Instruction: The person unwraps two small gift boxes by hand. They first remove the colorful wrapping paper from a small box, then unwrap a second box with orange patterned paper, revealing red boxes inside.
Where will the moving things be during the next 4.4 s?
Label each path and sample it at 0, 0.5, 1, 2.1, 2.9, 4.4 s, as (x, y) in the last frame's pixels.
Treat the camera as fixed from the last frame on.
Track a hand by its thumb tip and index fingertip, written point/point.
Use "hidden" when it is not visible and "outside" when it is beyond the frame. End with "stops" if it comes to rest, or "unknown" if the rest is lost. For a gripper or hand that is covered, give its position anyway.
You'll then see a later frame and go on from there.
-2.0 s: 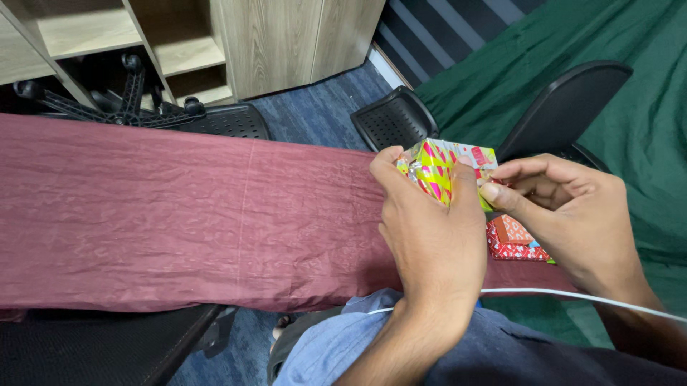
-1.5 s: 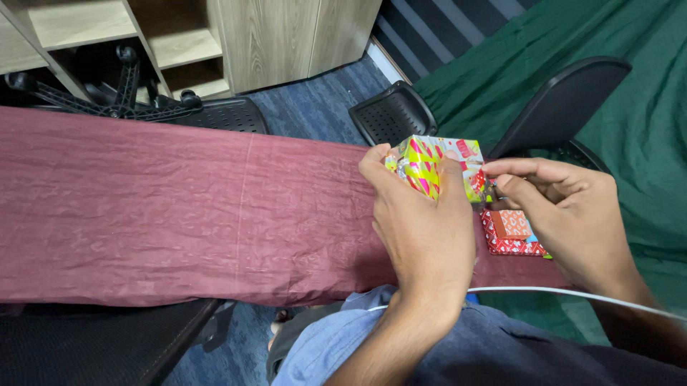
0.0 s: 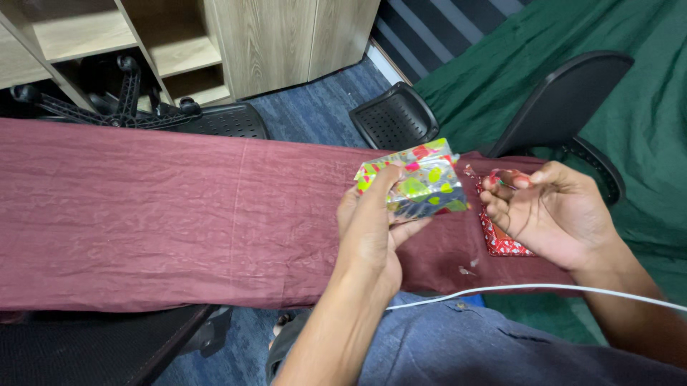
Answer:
small red box: (414, 182) (376, 191) (381, 200) (384, 203) (388, 203) (445, 200)
colorful foil wrapping paper: (414, 182) (378, 190) (383, 199) (386, 202) (390, 202) (465, 186)
red-stained tape strip: (505, 177) (458, 264) (461, 265) (472, 256) (459, 261) (459, 261)
left hand: (394, 165)/(394, 170) (356, 175)/(355, 180) (365, 183)/(363, 187) (367, 187)/(360, 193) (372, 186)/(361, 192) (451, 187)/(455, 188)
right hand: (532, 176)/(524, 186) (469, 262)/(471, 266) (473, 268)/(468, 271) (471, 255)/(470, 263) (475, 270)/(470, 270) (499, 207)/(478, 203)

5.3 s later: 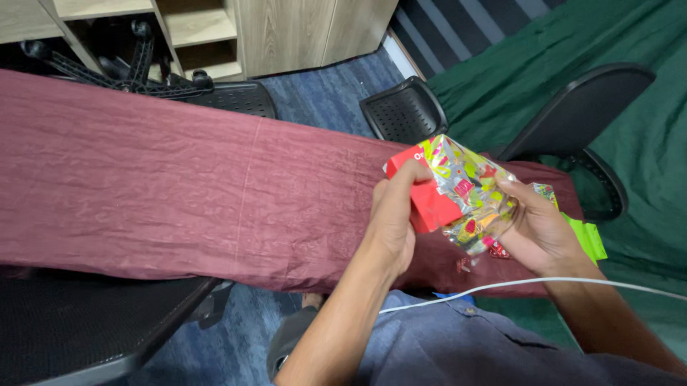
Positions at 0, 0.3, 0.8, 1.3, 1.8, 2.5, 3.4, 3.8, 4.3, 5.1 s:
small red box: (425, 193) (419, 194) (393, 160) (376, 148) (388, 176) (390, 174) (385, 155) (391, 152) (383, 144) (407, 146)
colorful foil wrapping paper: (470, 193) (470, 184) (467, 169) (468, 162) (469, 171) (453, 164) (433, 144) (419, 140) (403, 125) (425, 140)
left hand: (423, 170)/(436, 175) (411, 169)/(433, 163) (399, 137)/(401, 141) (397, 126)/(361, 135) (401, 154)/(401, 163) (404, 166)/(402, 172) (398, 143)/(400, 148) (407, 139)/(404, 139) (419, 152)/(384, 129) (438, 147)/(386, 109)
right hand: (503, 182)/(480, 171) (512, 165)/(497, 159) (524, 152)/(522, 148) (518, 142)/(522, 126) (513, 157)/(516, 134) (471, 194)/(465, 186) (507, 183)/(506, 172) (460, 197)/(459, 184) (467, 177)/(454, 180) (472, 178)/(461, 178)

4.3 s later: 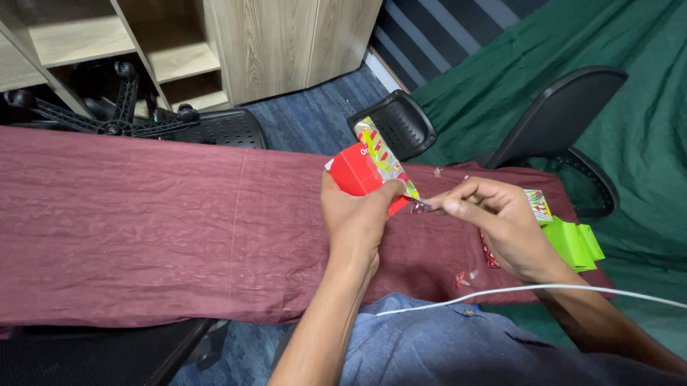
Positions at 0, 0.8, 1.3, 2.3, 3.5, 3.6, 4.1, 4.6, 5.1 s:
small red box: (365, 177) (389, 178) (409, 187) (412, 199) (394, 226) (394, 229) (401, 242) (397, 241) (390, 246)
colorful foil wrapping paper: (383, 157) (405, 171) (431, 178) (436, 200) (429, 249) (427, 252) (435, 264) (432, 263) (426, 268)
clear tape strip: hidden hidden hidden (439, 204) (431, 230) (430, 236) (437, 250) (446, 242) (437, 239)
left hand: (401, 183)/(365, 161) (419, 178)/(366, 142) (433, 209)/(407, 156) (448, 240)/(412, 176) (419, 242)/(397, 199) (415, 249)/(398, 204) (421, 260)/(403, 215) (416, 258)/(399, 214) (408, 259)/(393, 221)
right hand: (451, 204)/(439, 207) (456, 204)/(446, 204) (459, 197)/(449, 199) (450, 207)/(437, 207) (449, 207)/(441, 214) (448, 209)/(442, 216) (458, 217)/(453, 225) (473, 217)/(463, 222) (466, 222)/(455, 225)

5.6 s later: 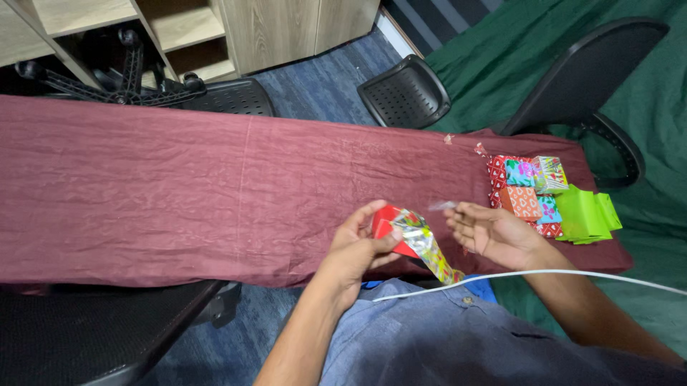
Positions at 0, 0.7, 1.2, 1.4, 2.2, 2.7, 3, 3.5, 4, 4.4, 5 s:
small red box: (391, 227) (351, 218) (349, 217) (352, 217) (428, 188) (444, 177) (438, 181) (434, 183) (356, 191) (230, 196) (212, 201)
colorful foil wrapping paper: (423, 242) (388, 238) (387, 237) (390, 236) (457, 210) (482, 196) (490, 211) (494, 223) (489, 207) (483, 222) (464, 205)
clear tape strip: (441, 206) (465, 241) (446, 247) stops
left hand: (399, 236)/(386, 204) (362, 219)/(343, 195) (361, 219)/(342, 194) (365, 217)/(346, 194) (436, 224)/(429, 167) (434, 171)/(411, 153) (440, 168)/(430, 157) (450, 156)/(442, 150) (355, 169)/(356, 176) (251, 192)/(205, 202) (275, 165)/(259, 169)
right hand: (470, 208)/(459, 208) (466, 241)/(471, 239) (441, 256)/(447, 245) (436, 266)/(446, 247) (482, 185)/(465, 164) (473, 179)/(465, 146) (473, 180)/(465, 141) (470, 180)/(462, 184) (478, 162)/(465, 169) (473, 178)/(466, 183) (460, 159)/(449, 164)

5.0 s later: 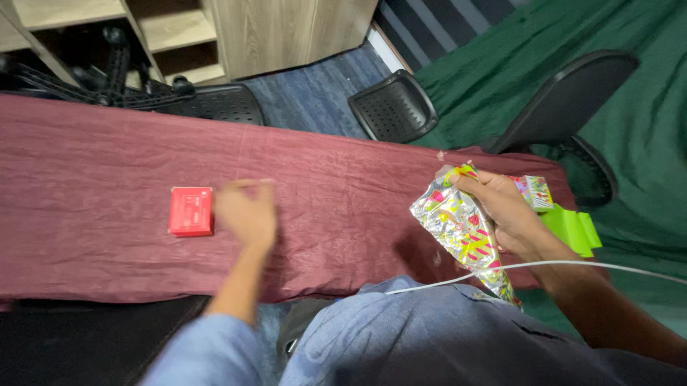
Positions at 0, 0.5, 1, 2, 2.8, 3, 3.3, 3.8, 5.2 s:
colorful foil wrapping paper: (459, 225) (486, 228) (548, 244) (556, 241) (517, 187) (476, 177) (419, 206) (369, 214) (438, 230)
orange patterned gift box: (515, 218) (515, 218) (515, 218) (515, 218) (515, 218) (515, 218) (515, 218) (516, 218) (526, 165)
left hand: (269, 180)/(252, 185) (462, 188)/(452, 176) (513, 193)/(509, 190) (513, 198)/(471, 185) (468, 165)/(466, 166) (418, 188)/(412, 169) (380, 209)/(386, 192) (346, 216)/(344, 201) (539, 180)/(510, 167)
right hand: (456, 180)/(444, 185) (467, 181)/(453, 183) (514, 195)/(498, 196) (536, 176)/(519, 184) (547, 227)/(532, 219) (507, 242)/(493, 235) (473, 255)/(460, 244) (520, 230)/(513, 226) (595, 169)/(541, 166)

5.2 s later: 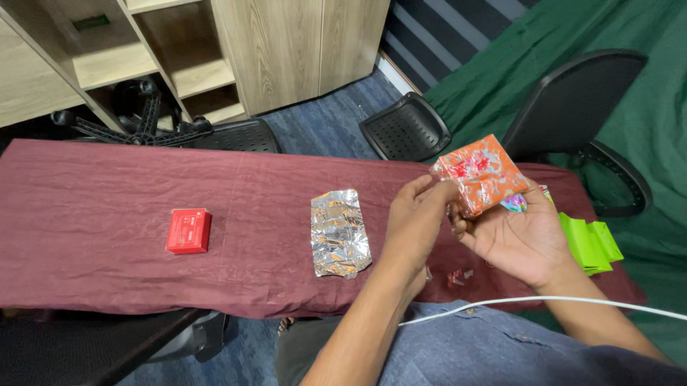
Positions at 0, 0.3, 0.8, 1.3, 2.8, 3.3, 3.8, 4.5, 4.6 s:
orange patterned gift box: (480, 175) (489, 172) (461, 176) (451, 177) (434, 197) (419, 198) (411, 207) (404, 206) (405, 208)
left hand: (451, 187)/(436, 176) (497, 194)/(477, 167) (462, 189)/(448, 169) (461, 190)/(450, 168) (450, 208)/(438, 183) (427, 211)/(415, 188) (416, 217)/(407, 193) (408, 220)/(400, 200) (410, 219)/(402, 198)
right hand: (515, 173)/(465, 173) (520, 169)/(471, 166) (519, 173)/(509, 153) (488, 179)/(488, 164) (465, 190)/(452, 189) (457, 187)/(446, 188) (465, 181)/(457, 186) stops

